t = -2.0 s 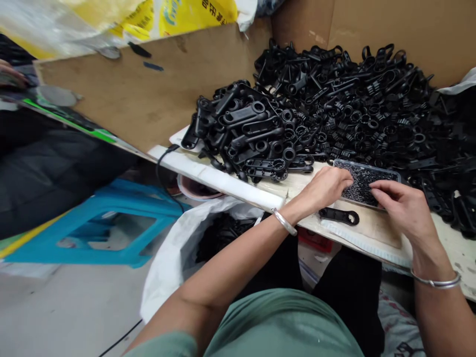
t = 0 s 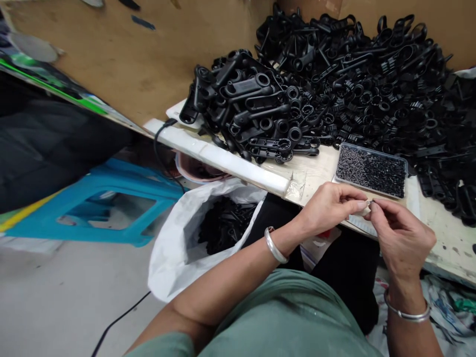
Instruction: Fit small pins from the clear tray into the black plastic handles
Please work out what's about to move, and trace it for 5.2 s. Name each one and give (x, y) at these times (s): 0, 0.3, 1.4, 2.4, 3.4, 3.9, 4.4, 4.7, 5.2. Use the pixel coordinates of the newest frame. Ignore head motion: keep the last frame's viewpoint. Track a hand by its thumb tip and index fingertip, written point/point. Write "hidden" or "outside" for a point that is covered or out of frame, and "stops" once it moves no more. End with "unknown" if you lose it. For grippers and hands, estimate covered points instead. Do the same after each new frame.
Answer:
small black pin: (370, 201) (370, 204) (356, 207) (362, 205) (392, 206) (390, 205) (387, 201) (392, 206) (390, 206)
left hand: (368, 205)/(373, 205) (367, 207)/(371, 211) (342, 210)/(346, 206) (340, 207)/(344, 203) (354, 168)/(354, 178) (348, 168)/(354, 178) (349, 168)/(354, 177) (358, 174)/(358, 186) (358, 177)/(358, 189)
right hand: (372, 206)/(370, 202) (372, 208)/(368, 206) (360, 210)/(355, 212) (368, 207)/(361, 209) (392, 207)/(392, 205) (390, 207)/(390, 205) (386, 203)/(386, 201) (390, 208)/(391, 207) (388, 208)/(389, 207)

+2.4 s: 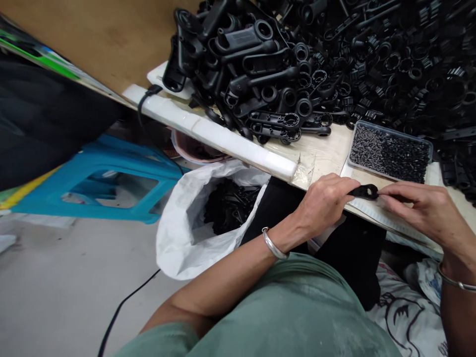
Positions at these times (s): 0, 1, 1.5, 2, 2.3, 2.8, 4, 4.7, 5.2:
small black pin: (378, 194) (411, 196) (409, 195) (407, 191) (410, 196) (408, 197) (406, 196) (407, 195) (406, 155)
left hand: (352, 195)/(357, 191) (371, 151)/(370, 164) (364, 151)/(369, 163) (365, 151)/(369, 162) (374, 159)/(373, 173) (374, 163)/(373, 176) (370, 152)/(372, 162) (372, 151)/(377, 159) (406, 153)/(396, 146)
right hand: (384, 197)/(376, 198) (410, 197)/(409, 195) (409, 197)/(408, 195) (406, 193)/(405, 191) (409, 198)/(409, 197) (406, 199)/(407, 197) (406, 197)/(405, 196) (408, 195)/(406, 194) (407, 154)/(404, 157)

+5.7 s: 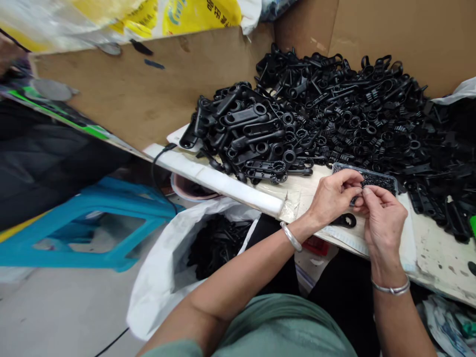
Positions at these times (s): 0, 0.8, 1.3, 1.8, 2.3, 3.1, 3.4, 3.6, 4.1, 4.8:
small black pin: (363, 187) (365, 192) (370, 202) (373, 214) (376, 216) (369, 220) (368, 221) (367, 223) (367, 224) (350, 224)
left hand: (356, 189)/(363, 183) (360, 197)/(365, 182) (358, 199)/(357, 184) (366, 213)/(360, 206) (369, 216)/(365, 209) (378, 226)/(367, 218) (373, 227)/(367, 222) (368, 228)/(369, 226) (335, 225)/(345, 215) (334, 228)/(341, 222)
right hand: (361, 187)/(363, 187) (363, 191)/(365, 192) (371, 200)/(373, 200) (374, 217)/(377, 213) (377, 223)/(378, 216) (368, 225)/(374, 219) (367, 224)/(369, 220) (368, 225)/(367, 222) (368, 227)/(367, 226) (352, 228)/(349, 229)

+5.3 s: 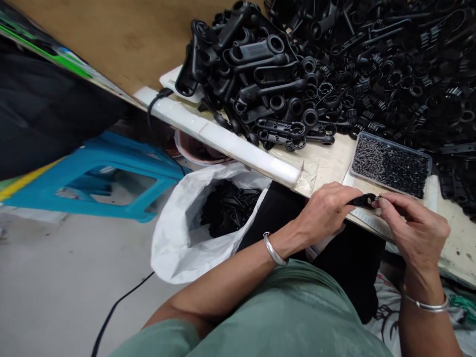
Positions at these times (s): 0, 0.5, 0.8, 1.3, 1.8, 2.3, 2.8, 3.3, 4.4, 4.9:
small black pin: (378, 198) (379, 197) (379, 195) (380, 194) (371, 205) hidden hidden hidden (382, 218) (384, 222)
left hand: (355, 204)/(362, 199) (353, 203)/(361, 199) (354, 203)/(360, 201) (354, 202)/(361, 197) (355, 203)/(360, 199) (356, 205)/(363, 198) (356, 203)/(363, 199) (355, 199)/(363, 196) (364, 195)/(370, 202) (379, 219)/(386, 206)
right hand: (381, 201)/(378, 199) (370, 198)/(366, 197) (371, 197)/(367, 197) (382, 193)/(380, 191) (375, 208)/(370, 209) (366, 208)/(366, 213) (367, 209)/(363, 207) (376, 216)/(373, 213) (382, 219)/(386, 215) (381, 226)/(391, 221)

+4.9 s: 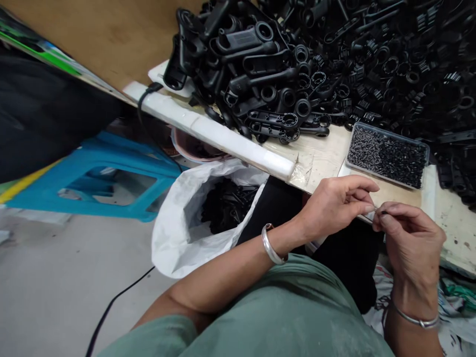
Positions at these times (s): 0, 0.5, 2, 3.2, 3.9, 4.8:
small black pin: (379, 212) (374, 210) (366, 192) hidden hidden hidden
left hand: (373, 208)/(381, 196) (373, 211)/(379, 194) (347, 192)/(355, 182) (348, 191)/(353, 184) (347, 191)/(354, 185) (344, 193)/(353, 196)
right hand: (376, 216)/(386, 211) (370, 215)/(376, 212) (368, 194)/(364, 195) (362, 194)/(358, 192) (361, 188)/(361, 194) (360, 188)/(365, 201)

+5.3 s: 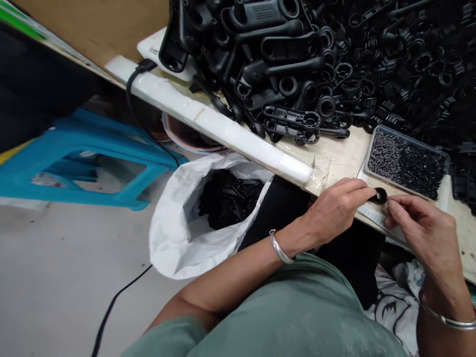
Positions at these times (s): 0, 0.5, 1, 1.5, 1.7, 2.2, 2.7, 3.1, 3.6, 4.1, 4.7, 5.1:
black plastic handle with ring end: (376, 195) (383, 199) (395, 194) (376, 183) (370, 185) hidden hidden hidden hidden (359, 186) stops
small black pin: hidden hidden hidden hidden hidden hidden hidden (412, 202) (406, 214) (409, 220) (400, 217) (387, 216)
left hand: (362, 197)/(377, 196) (367, 201)/(380, 198) (383, 217)/(389, 212) (357, 190)/(366, 182) (350, 189)/(360, 188) (391, 157)/(380, 168) (389, 155)/(384, 168) (422, 189)/(408, 187) (448, 234)/(403, 211) (449, 236)/(401, 219) (433, 234)/(393, 220) (411, 230)/(381, 217)
right hand: (387, 201)/(383, 202) (384, 209)/(379, 202) (393, 206)/(388, 203) (379, 202)/(373, 196) (370, 194)/(365, 191) (387, 197)/(384, 193) (400, 203)/(403, 196) (407, 204)/(413, 199) (399, 218)/(404, 217) (399, 220)/(403, 215) (394, 223)/(395, 214) (384, 222)/(380, 217)

